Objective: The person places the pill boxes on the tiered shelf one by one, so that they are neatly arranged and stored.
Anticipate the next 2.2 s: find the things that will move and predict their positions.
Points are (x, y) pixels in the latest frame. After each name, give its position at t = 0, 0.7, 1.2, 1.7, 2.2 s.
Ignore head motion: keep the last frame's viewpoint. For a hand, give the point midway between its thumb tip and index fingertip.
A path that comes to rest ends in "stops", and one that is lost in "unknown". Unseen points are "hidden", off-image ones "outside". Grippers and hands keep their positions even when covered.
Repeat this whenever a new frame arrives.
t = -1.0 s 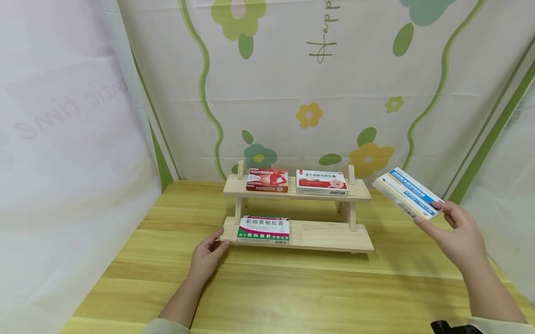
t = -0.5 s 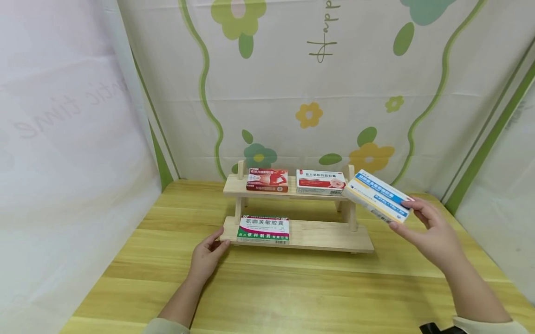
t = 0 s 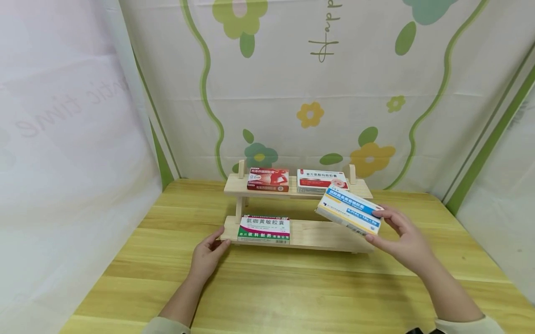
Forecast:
blue, white and yellow pill box: (349, 211) (325, 235) (321, 241) (321, 240) (323, 235)
right hand: (372, 227) (344, 250) (340, 254) (341, 253) (343, 245)

